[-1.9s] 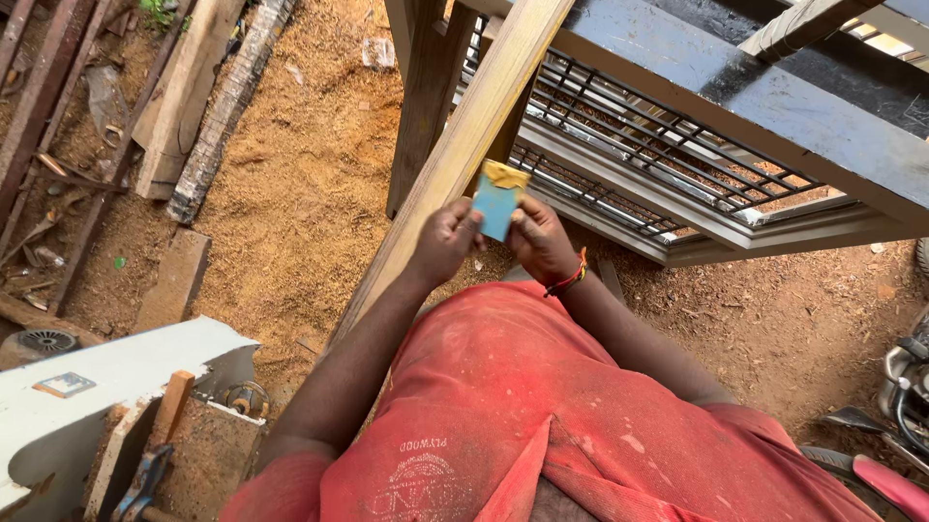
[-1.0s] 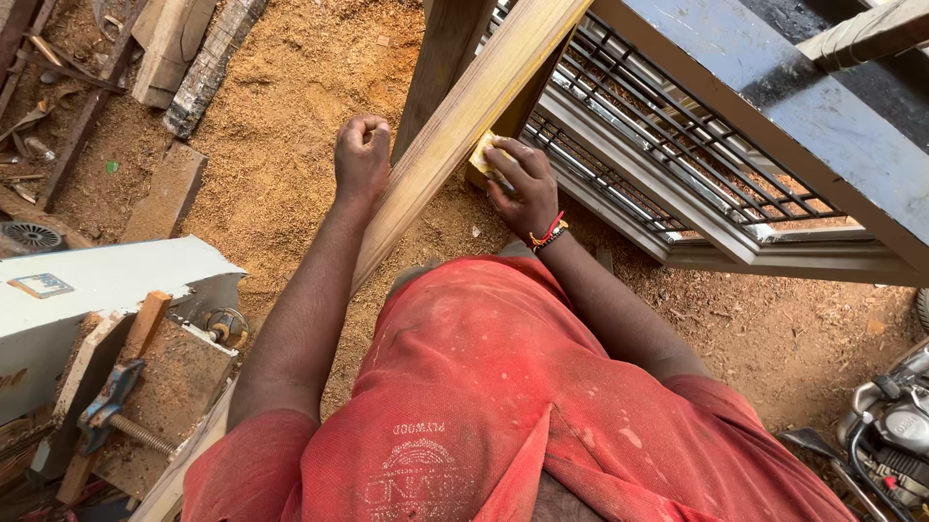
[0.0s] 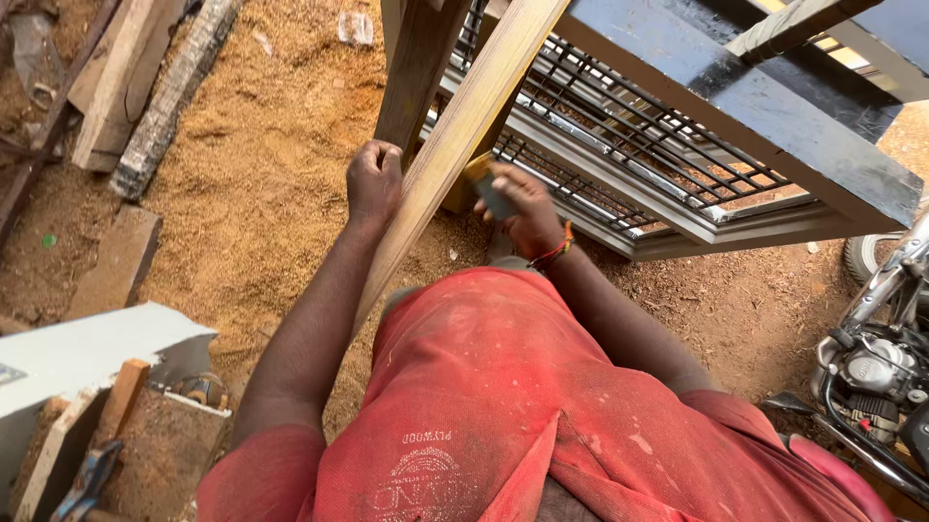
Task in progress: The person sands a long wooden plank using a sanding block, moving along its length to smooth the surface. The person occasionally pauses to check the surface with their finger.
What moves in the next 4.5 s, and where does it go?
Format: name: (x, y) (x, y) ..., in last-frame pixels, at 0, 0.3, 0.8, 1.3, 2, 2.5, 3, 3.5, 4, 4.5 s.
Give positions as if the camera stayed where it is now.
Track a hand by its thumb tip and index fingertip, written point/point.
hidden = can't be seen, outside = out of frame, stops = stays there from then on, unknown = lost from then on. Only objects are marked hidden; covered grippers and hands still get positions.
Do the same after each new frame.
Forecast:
small blue scraper with yellow putty: (491, 187) (556, 119) (544, 98) (527, 116) (507, 152) (493, 183) (531, 132) (535, 111) (528, 107) (492, 179)
right hand: (500, 187)/(484, 169) (553, 123)/(563, 92) (527, 97)/(538, 95) (519, 107)/(516, 94) (500, 141)/(490, 136) (482, 168)/(476, 163) (520, 128)/(515, 114) (528, 110)/(523, 97) (523, 105)/(515, 96) (479, 193)/(473, 184)

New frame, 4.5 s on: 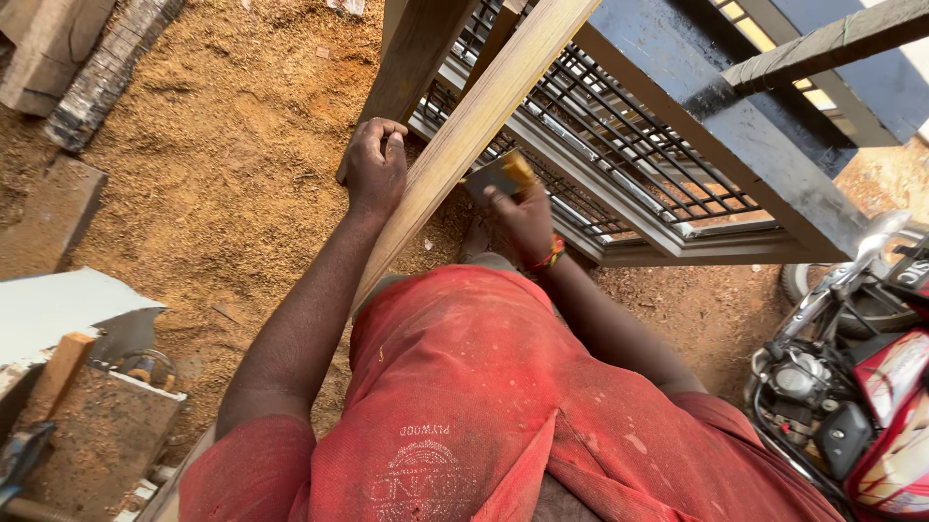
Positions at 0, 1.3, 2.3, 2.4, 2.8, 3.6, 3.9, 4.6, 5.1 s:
small blue scraper with yellow putty: (501, 177) (529, 114) (531, 163) (500, 145) (451, 131) (458, 135) (497, 232) (582, 309) (620, 343)
left hand: (397, 134)/(400, 131) (517, 121)/(509, 135) (523, 167)/(510, 177) (493, 151)/(482, 158) (442, 142)/(436, 145) (446, 147)/(443, 152) (482, 235)/(479, 240) (550, 313)/(547, 312) (579, 340)/(574, 337)
right hand: (486, 190)/(480, 180) (554, 178)/(547, 153) (557, 138)/(569, 115) (558, 121)/(573, 78) (538, 113)/(547, 64) (480, 207)/(471, 184) (522, 232)/(506, 222) (595, 314)/(580, 289) (629, 352)/(619, 323)

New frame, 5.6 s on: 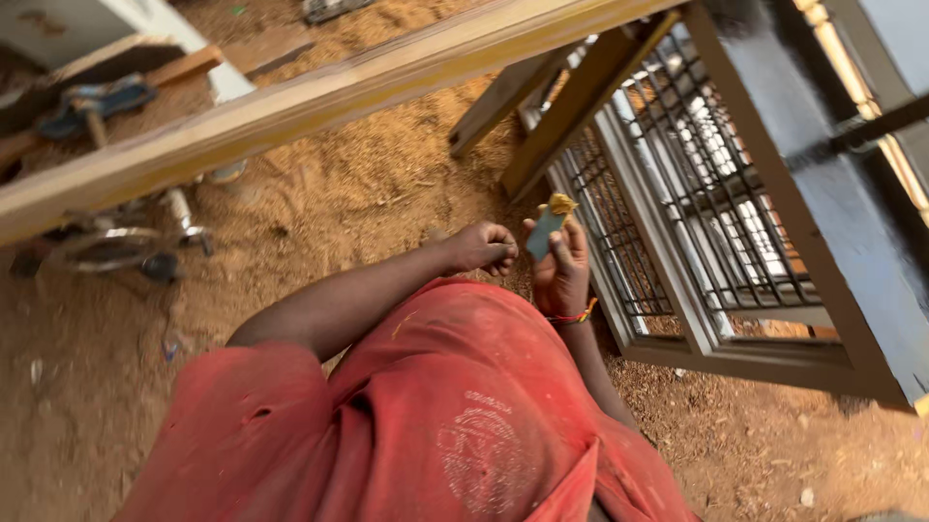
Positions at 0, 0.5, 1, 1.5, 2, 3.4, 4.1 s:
small blue scraper with yellow putty: (549, 226) (485, 205) (413, 157) (351, 140) (351, 108) (320, 59) (318, 59)
left hand: (514, 248)/(511, 254) (448, 237)/(452, 250) (405, 175)/(399, 198) (361, 160)/(351, 183) (347, 114)/(345, 137) (317, 64)/(319, 90) (315, 65)/(317, 91)
right hand: (553, 234)/(560, 207) (501, 203)/(490, 192) (428, 151)/(416, 144) (352, 128)/(349, 96) (377, 118)/(368, 91) (392, 98)/(390, 69) (405, 115)/(416, 74)

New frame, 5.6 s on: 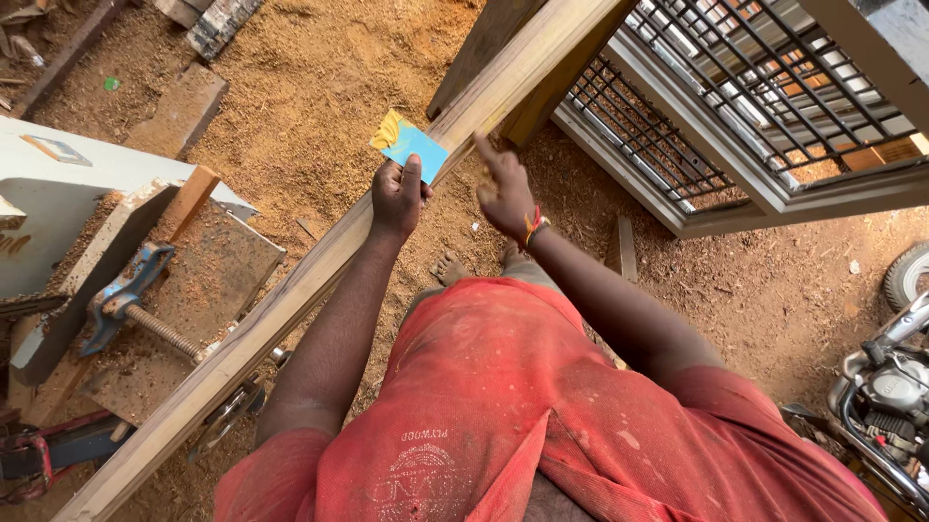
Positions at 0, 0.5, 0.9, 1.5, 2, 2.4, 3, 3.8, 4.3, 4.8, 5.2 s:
small blue scraper with yellow putty: (409, 146) (429, 157) (467, 217) (477, 197) (470, 187) (458, 184) (446, 195) (457, 179) (522, 201) (532, 209) (528, 188)
left hand: (414, 155)/(421, 180) (435, 171)/(439, 191) (469, 228)/(479, 247) (468, 233)/(474, 252) (446, 243)/(445, 248) (453, 249)/(453, 251) (442, 247)/(441, 253) (438, 249)/(437, 252) (440, 184)/(448, 140) (431, 203)/(441, 163) (459, 179)/(478, 138)
right hand: (489, 182)/(480, 128) (477, 202)/(469, 177) (493, 225)/(479, 219) (492, 199)/(475, 179) (466, 207)/(463, 174) (456, 202)/(450, 171) (446, 215)/(440, 180) (456, 189)/(453, 162) (529, 198)/(521, 179) (539, 210)/(529, 192) (551, 184)/(532, 167)

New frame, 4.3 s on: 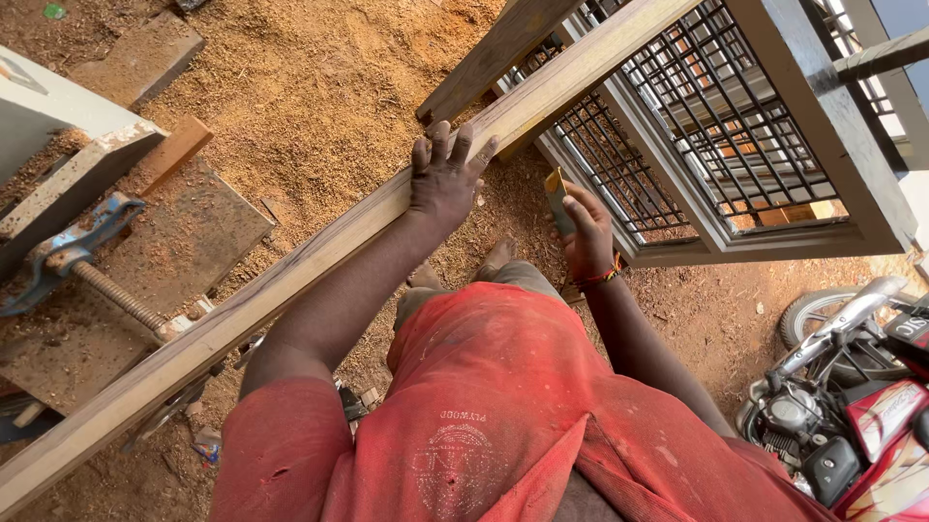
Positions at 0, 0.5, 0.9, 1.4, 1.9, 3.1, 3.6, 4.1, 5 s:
small blue scraper with yellow putty: (559, 202) (567, 211) (572, 189) (581, 174) (524, 174) (285, 346) (245, 389) (195, 362) (192, 365)
left hand: (476, 176)/(494, 134) (462, 193)/(481, 156) (493, 174)/(522, 137) (419, 238)/(386, 198) (458, 243)/(402, 223) (198, 389)/(111, 389) (149, 425)/(100, 404) (145, 358)/(127, 326) (143, 363)/(124, 328)
right hand: (568, 200)/(558, 182) (577, 212)/(564, 195) (598, 188)/(575, 171) (606, 173)/(585, 152) (548, 168)/(520, 157) (297, 348)/(285, 325) (255, 401)/(249, 370) (195, 379)/(178, 351) (192, 381)/(175, 353)

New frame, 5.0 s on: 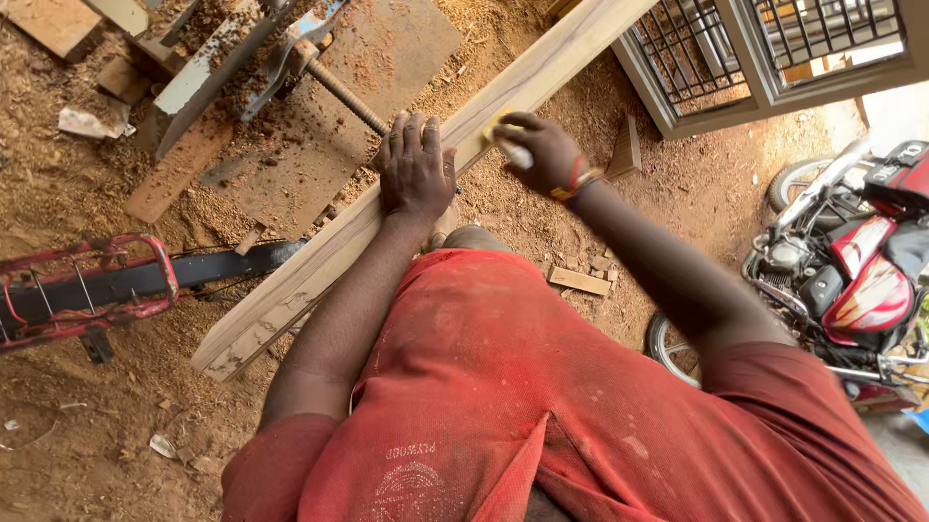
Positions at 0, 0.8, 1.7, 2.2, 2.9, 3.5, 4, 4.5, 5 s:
small blue scraper with yellow putty: (508, 142) (493, 159) (526, 118) (517, 141) (476, 206) (529, 290) (471, 244) (339, 322) (312, 333)
left hand: (451, 148)/(429, 114) (450, 151)/(432, 118) (445, 149)/(431, 119) (447, 148)/(434, 121) (434, 160)/(432, 127) (419, 234)/(414, 188) (318, 352)/(257, 347) (228, 360)/(161, 369) (216, 347)/(181, 335)
right hand: (503, 161)/(490, 132) (489, 161)/(484, 150) (529, 131)/(518, 124) (512, 151)/(514, 131) (467, 218)/(470, 210) (516, 291)/(514, 286) (472, 255)/(459, 235) (354, 341)/(333, 313) (327, 343)/(299, 332)

